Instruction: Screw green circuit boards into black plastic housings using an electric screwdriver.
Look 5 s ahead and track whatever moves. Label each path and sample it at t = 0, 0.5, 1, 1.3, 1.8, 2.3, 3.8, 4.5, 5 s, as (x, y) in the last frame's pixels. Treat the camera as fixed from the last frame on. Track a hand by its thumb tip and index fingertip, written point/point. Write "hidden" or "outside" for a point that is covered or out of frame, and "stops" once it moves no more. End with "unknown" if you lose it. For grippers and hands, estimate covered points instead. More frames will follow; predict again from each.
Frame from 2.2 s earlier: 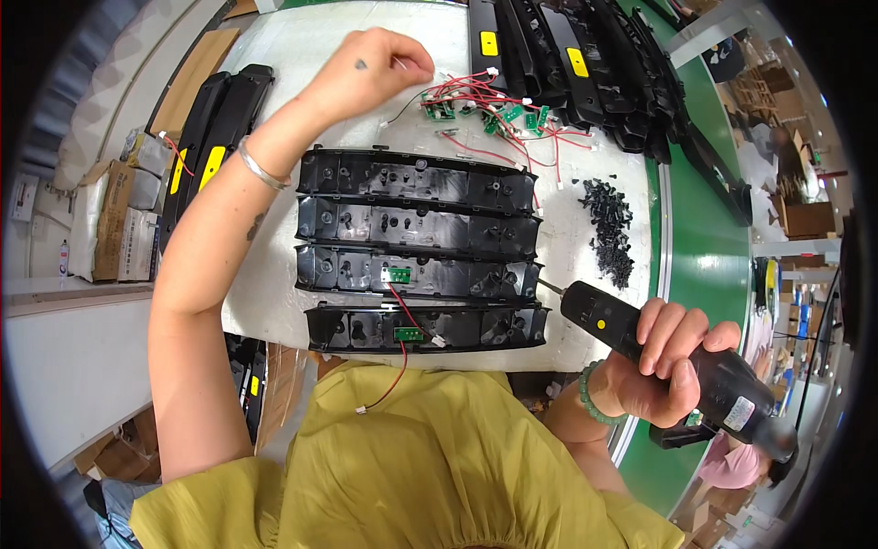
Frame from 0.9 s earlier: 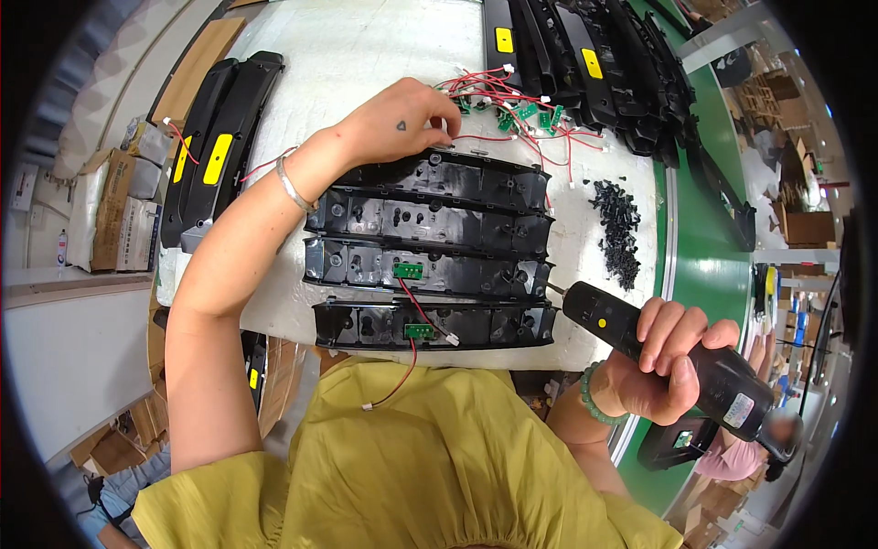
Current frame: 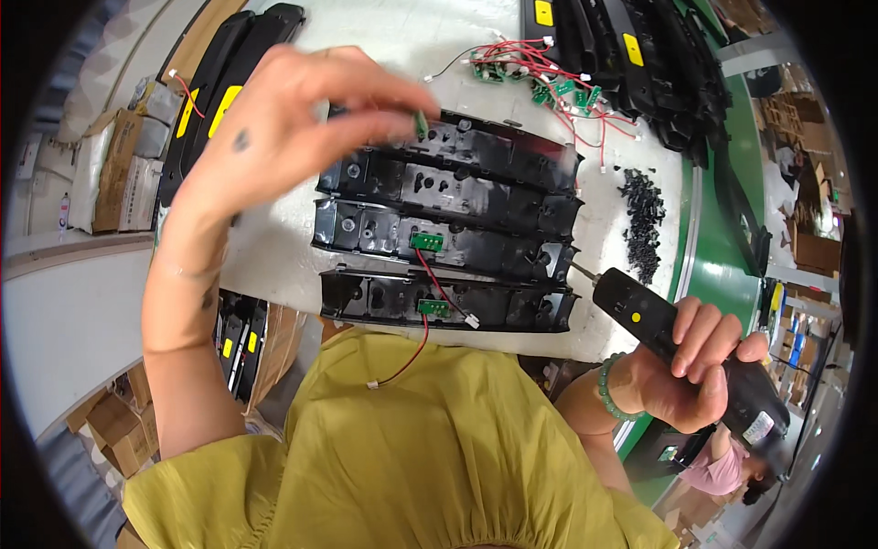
black electric screwdriver: (689, 350) (674, 339) (623, 285) (577, 255) (543, 246) (564, 252) (546, 249) (509, 244) (652, 286)
green circuit board with red wire: (420, 126) (365, 330) (445, 194) (443, 193) (439, 195) (443, 191) (436, 198) (433, 202) (437, 191)
left hand: (395, 129)/(418, 106) (372, 322)/(382, 297) (435, 193)/(436, 178) (428, 191)/(424, 188) (433, 195)/(420, 190) (432, 199)/(429, 186) (428, 203)/(430, 192) (425, 201)/(420, 191) (425, 198)/(422, 186)
right hand: (720, 377)/(752, 348) (711, 377)/(750, 340) (649, 318)/(702, 243) (599, 282)/(649, 205) (567, 279)/(617, 199) (598, 288)/(647, 222) (577, 290)/(625, 209) (504, 269)/(559, 212) (527, 244)/(609, 206)

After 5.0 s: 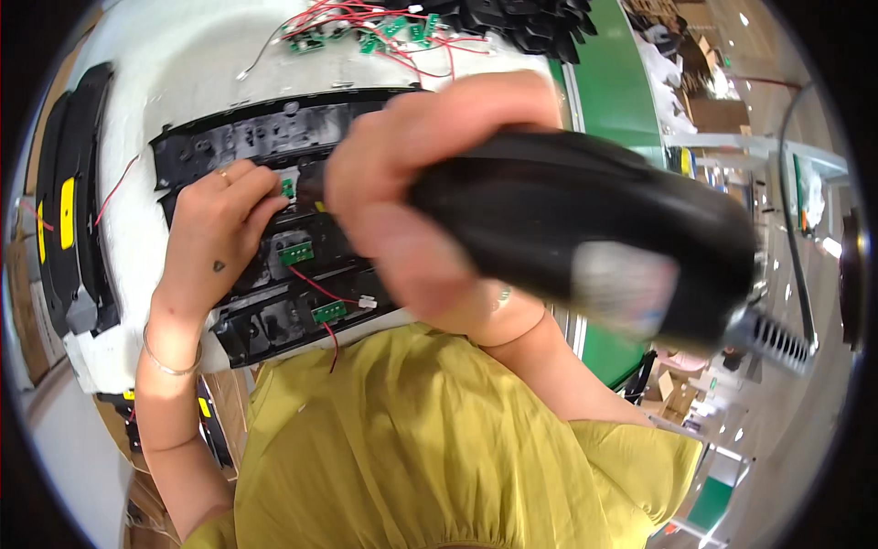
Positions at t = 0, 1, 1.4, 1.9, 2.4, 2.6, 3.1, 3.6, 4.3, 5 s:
black electric screwdriver: (535, 220) (653, 268) (644, 292) (398, 181) (317, 185) (286, 192) (249, 209) (631, 161) (634, 209) (641, 247)
green circuit board with red wire: (287, 188) (266, 190) stops
left hand: (278, 200)/(270, 191) (436, 209)/(451, 184) (444, 226)/(443, 209) (253, 203)/(254, 147) (261, 198)/(266, 160) (261, 198)/(266, 161) (263, 204)/(265, 165) (240, 205)/(241, 176) (327, 175)/(342, 148) (460, 186)/(459, 169)
right hand: (371, 224)/(443, 148) (691, 286)/(715, 257) (707, 358)/(733, 324) (449, 184)/(438, 53) (326, 187)/(322, 98) (288, 213)/(287, 107) (234, 226)/(226, 138) (639, 145)/(658, 125) (646, 192)/(662, 180) (706, 296)/(732, 263)

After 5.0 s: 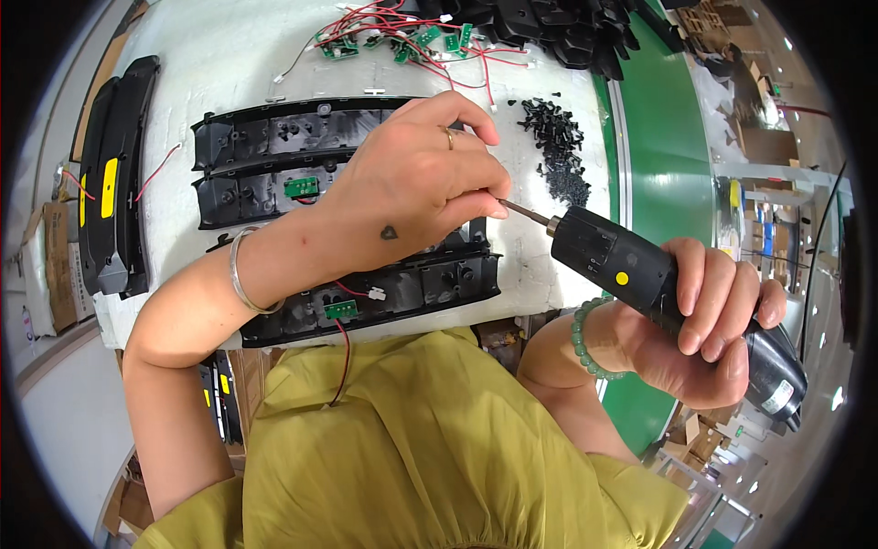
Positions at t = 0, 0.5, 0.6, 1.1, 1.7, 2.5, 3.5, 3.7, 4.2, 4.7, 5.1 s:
black electric screwdriver: (675, 294) (558, 266) (435, 222) (272, 204) (215, 230) (679, 230) (682, 249) (684, 259) (700, 293) stops
left hand: (495, 208)/(495, 190) (363, 197)/(366, 129) (290, 164)/(289, 124) (283, 174)/(281, 163) (286, 175)/(283, 167) (311, 148)/(313, 106) (525, 196)/(536, 179) (547, 204)/(553, 190) (553, 206)/(578, 188) (544, 204)/(594, 184) (537, 206)/(597, 187)
right hand: (737, 358)/(771, 323) (647, 362)/(722, 272) (525, 283)/(581, 130) (281, 217)/(256, 119) (201, 263)/(230, 181) (678, 204)/(696, 189) (694, 237)/(715, 215) (703, 260)/(727, 236) (734, 331)/(763, 300) (737, 343)/(766, 317) (739, 344)/(767, 319)

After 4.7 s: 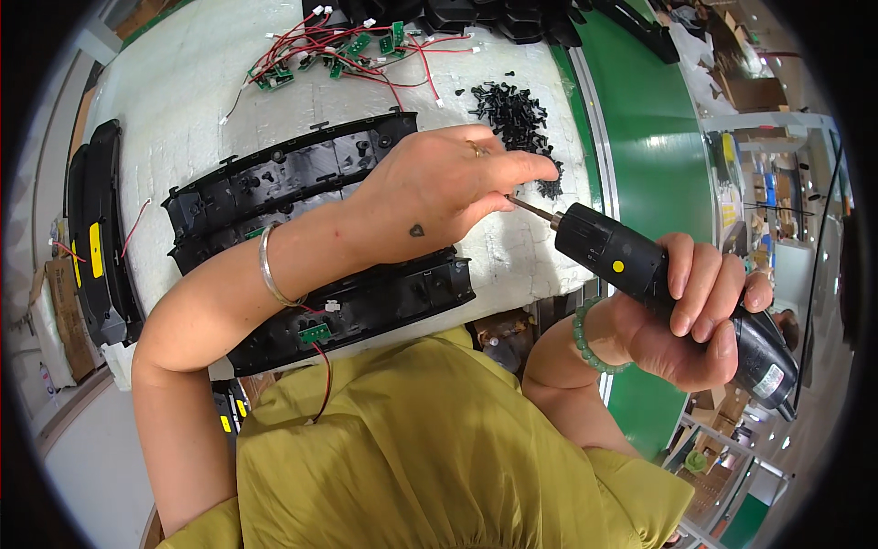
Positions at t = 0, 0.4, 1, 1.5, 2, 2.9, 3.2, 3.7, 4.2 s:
black electric screwdriver: (678, 288) (674, 291) (653, 285) (654, 260) (661, 260) (583, 237) (479, 234) (281, 167) (261, 148)
green circuit board with red wire: hidden hidden (272, 79) (272, 79) outside (234, 181) (254, 175) (265, 178) (267, 178)
left hand: (501, 202)/(550, 173) (494, 206)/(552, 177) (467, 211)/(552, 181) (242, 64)/(259, 47) outside (226, 179)/(233, 171) (257, 183)/(248, 178) (267, 189)/(253, 191) (268, 188)/(257, 189)
right hand: (724, 339)/(759, 305) (725, 342)/(759, 310) (711, 321)/(743, 280) (701, 277)/(724, 239) (700, 271)/(722, 234) (652, 256)/(689, 185) (562, 260)/(589, 121) (315, 159)/(262, 26) (232, 144)/(259, 36)

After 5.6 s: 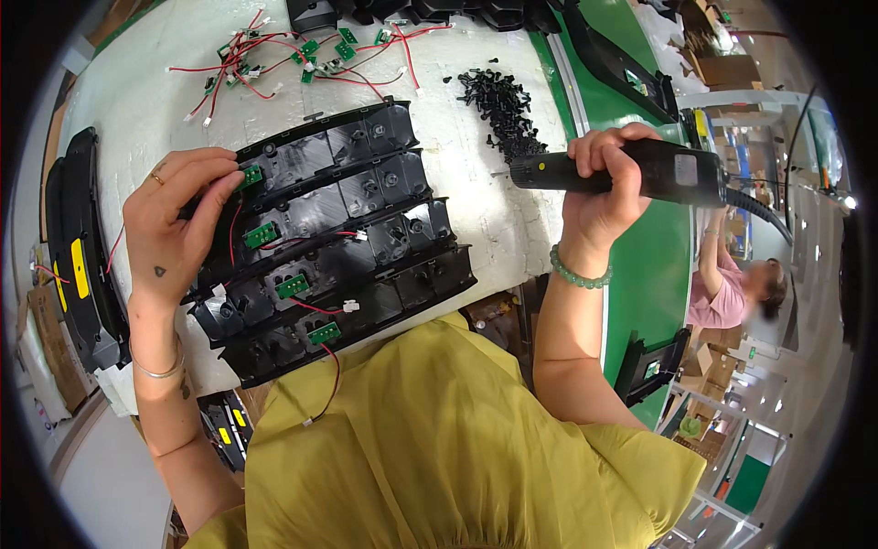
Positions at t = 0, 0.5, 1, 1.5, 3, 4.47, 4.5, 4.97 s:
black electric screwdriver: (620, 172) (636, 213) (604, 272) (360, 188) (593, 120) (616, 309) (614, 308) (609, 323)
left hand: (227, 179)/(227, 167) (413, 210)/(418, 178) (380, 216)/(371, 203) (255, 195)/(245, 118) (226, 203)/(219, 182) (388, 222)/(384, 209) (386, 221)/(383, 209) (373, 228)/(371, 217)
right hand: (610, 145)/(627, 128) (728, 244)/(742, 194) (684, 359)/(729, 308) (444, 204)/(424, 54) (594, 98)/(612, 52) (690, 397)/(747, 354) (690, 400)/(745, 358) (687, 429)/(748, 379)

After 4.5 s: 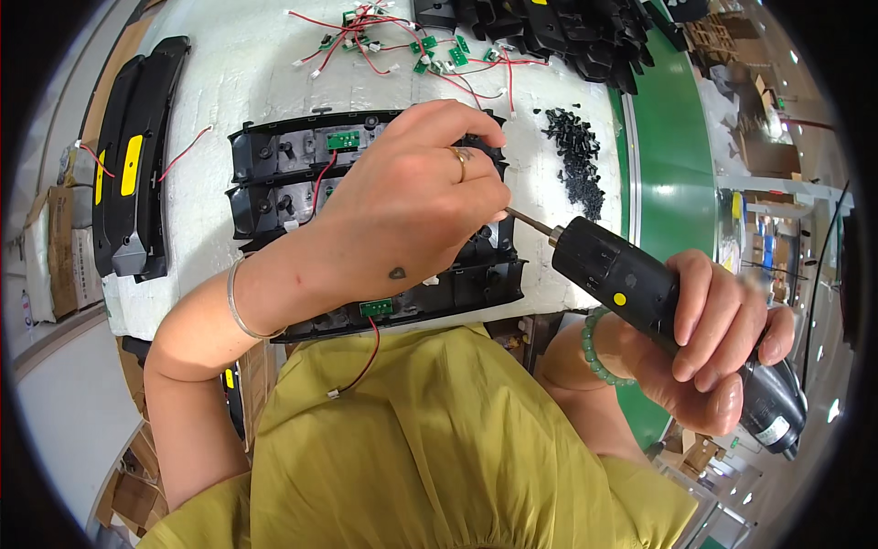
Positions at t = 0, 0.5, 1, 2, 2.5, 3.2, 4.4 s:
black electric screwdriver: (678, 316) (676, 324) (666, 319) (417, 117) (351, 140) (583, 159) (690, 250)
long black plastic housing: (399, 299) (399, 299) (399, 299) (399, 299) (399, 299) (399, 299) (374, 127)
left hand: (489, 212)/(493, 200) (478, 214)/(482, 203) (455, 217)/(461, 212) (330, 133)/(326, 125) (334, 133)/(332, 128) (308, 166)/(312, 138) (356, 148)/(376, 87)
right hand: (727, 393)/(767, 362) (729, 410)/(771, 374) (728, 404)/(772, 360) (391, 99)/(448, 14) (326, 150)/(361, 76) (634, 156)/(666, 46) (707, 245)/(721, 223)

